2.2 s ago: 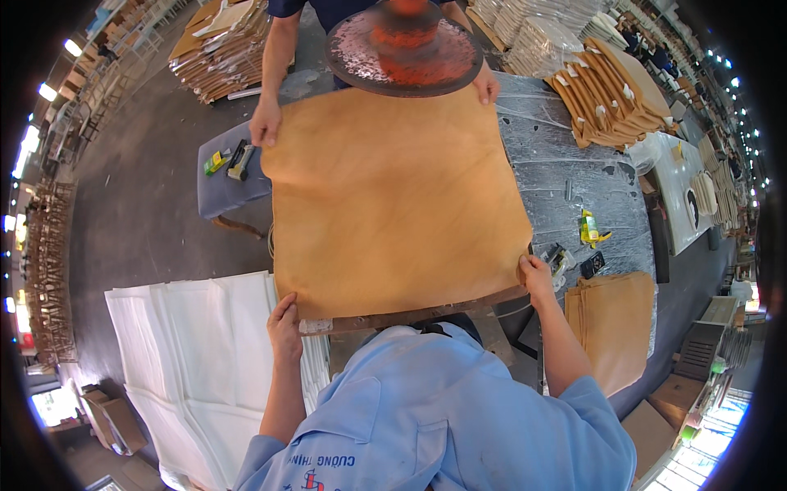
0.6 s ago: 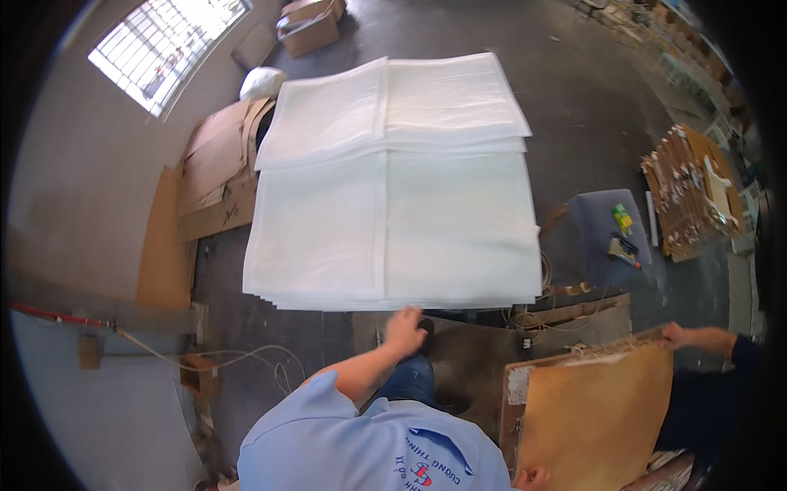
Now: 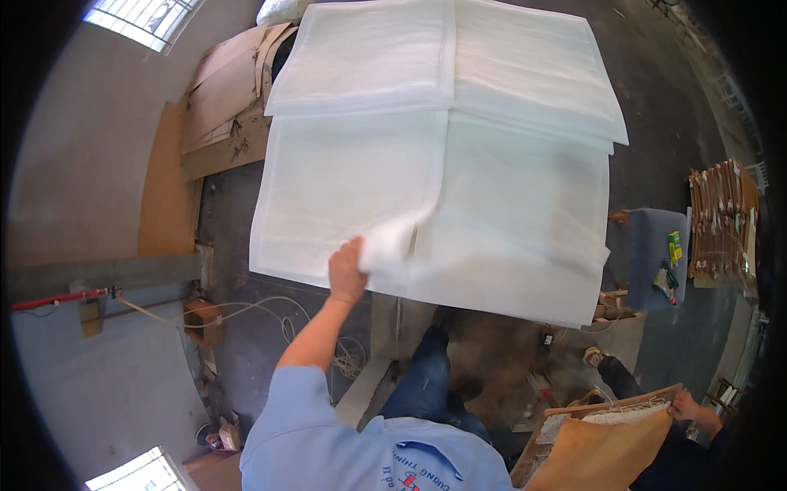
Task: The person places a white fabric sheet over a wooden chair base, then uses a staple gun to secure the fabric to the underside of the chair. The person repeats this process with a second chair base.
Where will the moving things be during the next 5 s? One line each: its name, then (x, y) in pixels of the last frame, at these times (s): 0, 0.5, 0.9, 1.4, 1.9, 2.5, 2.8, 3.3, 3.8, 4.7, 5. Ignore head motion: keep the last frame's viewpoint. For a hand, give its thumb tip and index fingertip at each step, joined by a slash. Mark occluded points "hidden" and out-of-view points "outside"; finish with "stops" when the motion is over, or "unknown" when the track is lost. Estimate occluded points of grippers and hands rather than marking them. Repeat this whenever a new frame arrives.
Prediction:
plywood chair seat with white padding: (350, 196) (363, 178) (374, 135) (316, 104) (643, 352) (661, 456) outside outside outside outside outside
left hand: (364, 265)/(367, 228) (375, 253)/(394, 224) (338, 215)/(350, 175) (226, 10)/outside unknown
right hand: (663, 411)/(671, 406) (623, 436)/(628, 439) (544, 488)/(548, 490) (524, 484)/(534, 482) (665, 452)/(672, 427) outside outside outside outside outside outside

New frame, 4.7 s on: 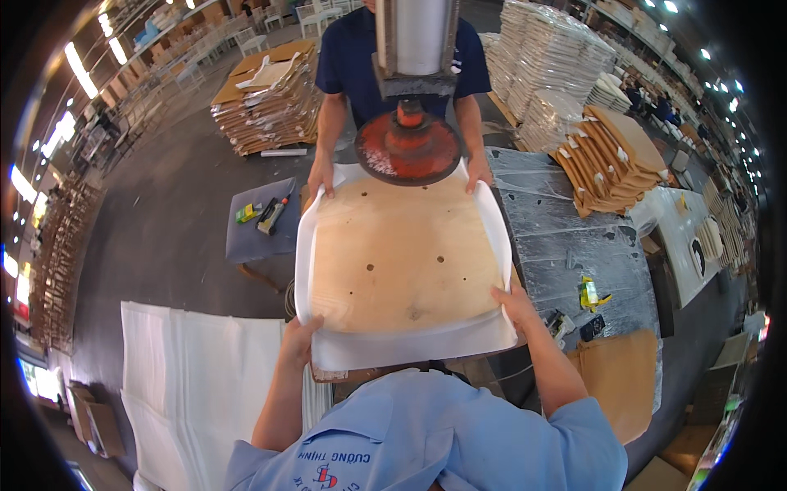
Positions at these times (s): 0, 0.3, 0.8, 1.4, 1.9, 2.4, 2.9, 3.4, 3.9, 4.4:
left hand: (322, 314)/(324, 305) (327, 312)/(327, 302) (328, 322)/(309, 308) (297, 303)/(303, 308) (303, 297)/(307, 301) (302, 292)/(305, 302) (309, 297)/(311, 303) (303, 294)/(314, 303) (302, 295)/(313, 304) (294, 290)/(302, 304)
right hand: (489, 287)/(491, 276) (489, 286)/(493, 274) (491, 291)/(505, 280) (481, 292)/(497, 285) (498, 284)/(506, 290) (507, 282)/(513, 287) (512, 281)/(512, 286) (511, 282)/(505, 291) (512, 279)/(506, 291) (508, 274)/(514, 286)

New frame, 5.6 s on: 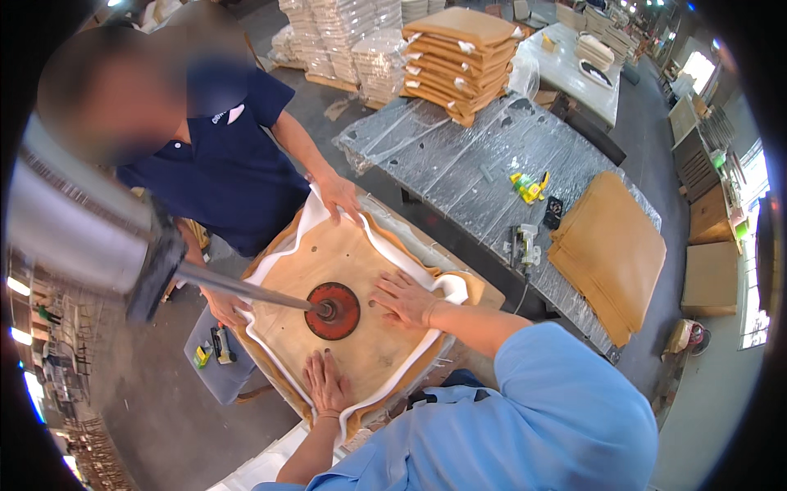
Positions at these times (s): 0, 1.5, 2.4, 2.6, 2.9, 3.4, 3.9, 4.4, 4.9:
tan leather upholstery sheet: (424, 362) (447, 290) (346, 431) (344, 422) (347, 423) (343, 431) (396, 387) (396, 376) (426, 346)
left hand: (346, 373)/(327, 346) (439, 293)/(460, 308) (338, 412)/(361, 427) (348, 409)/(360, 428) (340, 410)/(351, 427) (337, 428)/(350, 443) (397, 402)/(386, 388) (392, 396)/(380, 398) (427, 378)/(411, 367)
right hand: (384, 315)/(369, 293) (455, 284)/(476, 292) (363, 414)/(366, 427) (355, 403)/(361, 422) (346, 406)/(357, 422) (359, 420)/(370, 427) (411, 377)/(403, 373) (405, 370)/(402, 370) (441, 328)/(434, 328)

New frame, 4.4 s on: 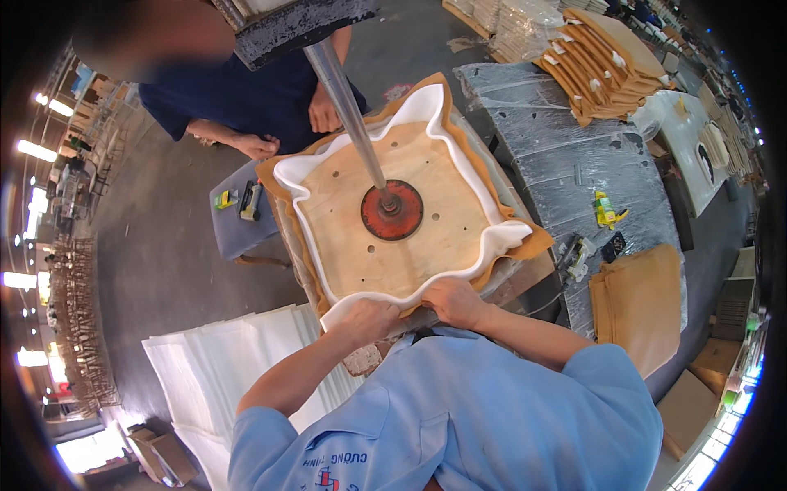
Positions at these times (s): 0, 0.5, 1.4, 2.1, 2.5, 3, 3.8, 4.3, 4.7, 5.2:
tan leather upholstery sheet: (416, 307) (460, 293) (420, 306) (468, 284) (477, 273) (481, 264) stops
gray pneumatic staple gun: (575, 255) (575, 255) (571, 261) (578, 283) (552, 327) (511, 291) (501, 266) stops
left hand: (401, 324)/(388, 320) (445, 324)/(436, 306) (402, 348)/(388, 317) (461, 315)/(453, 299) (463, 282)/(456, 277) (463, 265)/(456, 261) (465, 267)/(457, 260) (467, 259)/(461, 256) stops
right hand: (430, 305)/(427, 304) (484, 285)/(477, 282) (571, 263)/(578, 264) (579, 270)/(586, 268) (546, 322)/(554, 311) (495, 304)/(498, 301) (480, 272)/(489, 274) (480, 273)/(490, 277) (480, 269)/(489, 273) (479, 267)/(489, 266)

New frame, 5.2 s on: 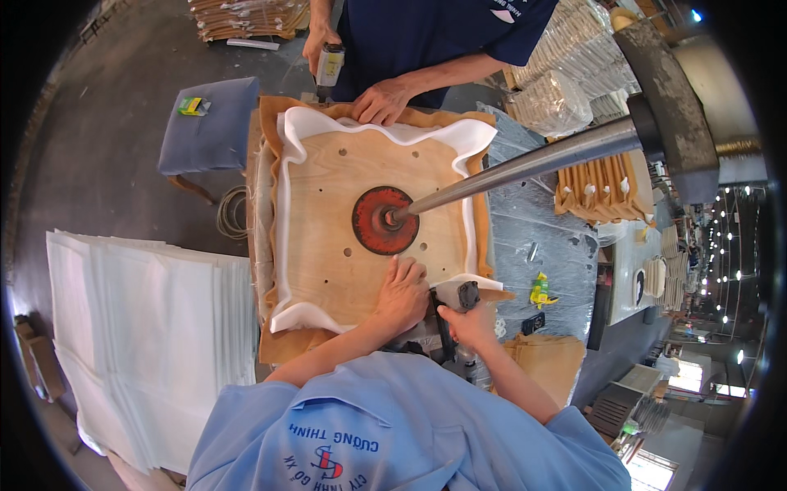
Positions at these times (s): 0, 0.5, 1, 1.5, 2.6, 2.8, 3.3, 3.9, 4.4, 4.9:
tan leather upholstery sheet: (427, 301) (390, 319) (394, 312) (389, 312) (423, 298) (410, 306) (426, 293) (421, 298) stops
gray pneumatic staple gun: (455, 306) (453, 297) (451, 296) (442, 327) (389, 324) (424, 345) (454, 328) (448, 311) (449, 306) (442, 308)
left hand: (428, 296)/(423, 290) (358, 357)/(356, 340) (367, 329)/(362, 322) (365, 305)/(359, 301) (360, 300)/(358, 295) (385, 301)/(382, 295) (417, 304)/(411, 292) stops
right hand: (440, 309)/(447, 309) (436, 303)/(445, 295) (435, 303)/(449, 281) (422, 326)/(429, 323) (370, 329)/(384, 322) (406, 339)/(413, 333) (439, 326)/(443, 323) (435, 314)/(440, 315) (431, 309)/(440, 308) (429, 311)/(439, 310)

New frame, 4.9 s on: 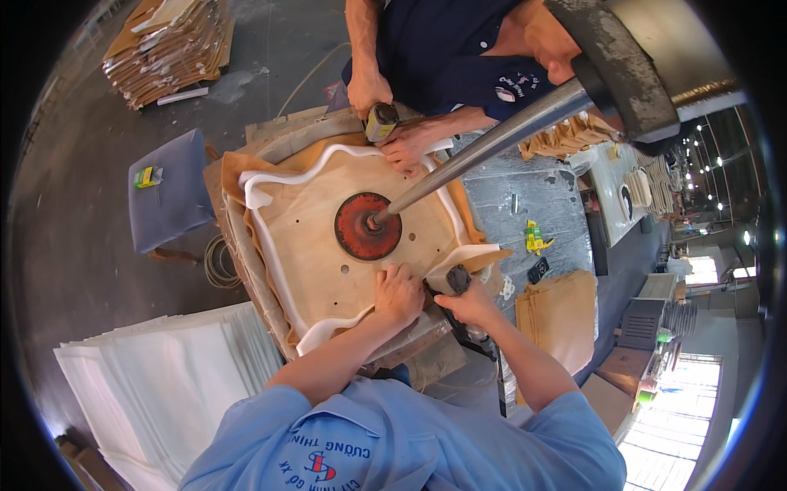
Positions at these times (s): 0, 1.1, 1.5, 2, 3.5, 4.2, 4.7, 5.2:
tan leather upholstery sheet: (424, 290) (413, 304) (412, 300) (411, 301) (399, 304) (388, 311) (386, 312) (405, 308)
gray pneumatic staple gun: (449, 290) (444, 301) (442, 303) (440, 302) (424, 312) (417, 314) (416, 316) (428, 376)
left hand: (424, 290)/(418, 289) (414, 305)/(406, 299) (410, 298)/(405, 295) (404, 300)/(400, 294) (394, 300)/(393, 297) (388, 298)/(390, 296) (380, 306)/(379, 298) (370, 369)/(375, 356)
right hand: (437, 297)/(446, 293) (429, 308)/(438, 304) (427, 314)/(435, 314) (424, 312)/(433, 312) (408, 322)/(418, 316) (402, 323)/(412, 320) (397, 329)/(407, 326) (409, 386)/(427, 357)

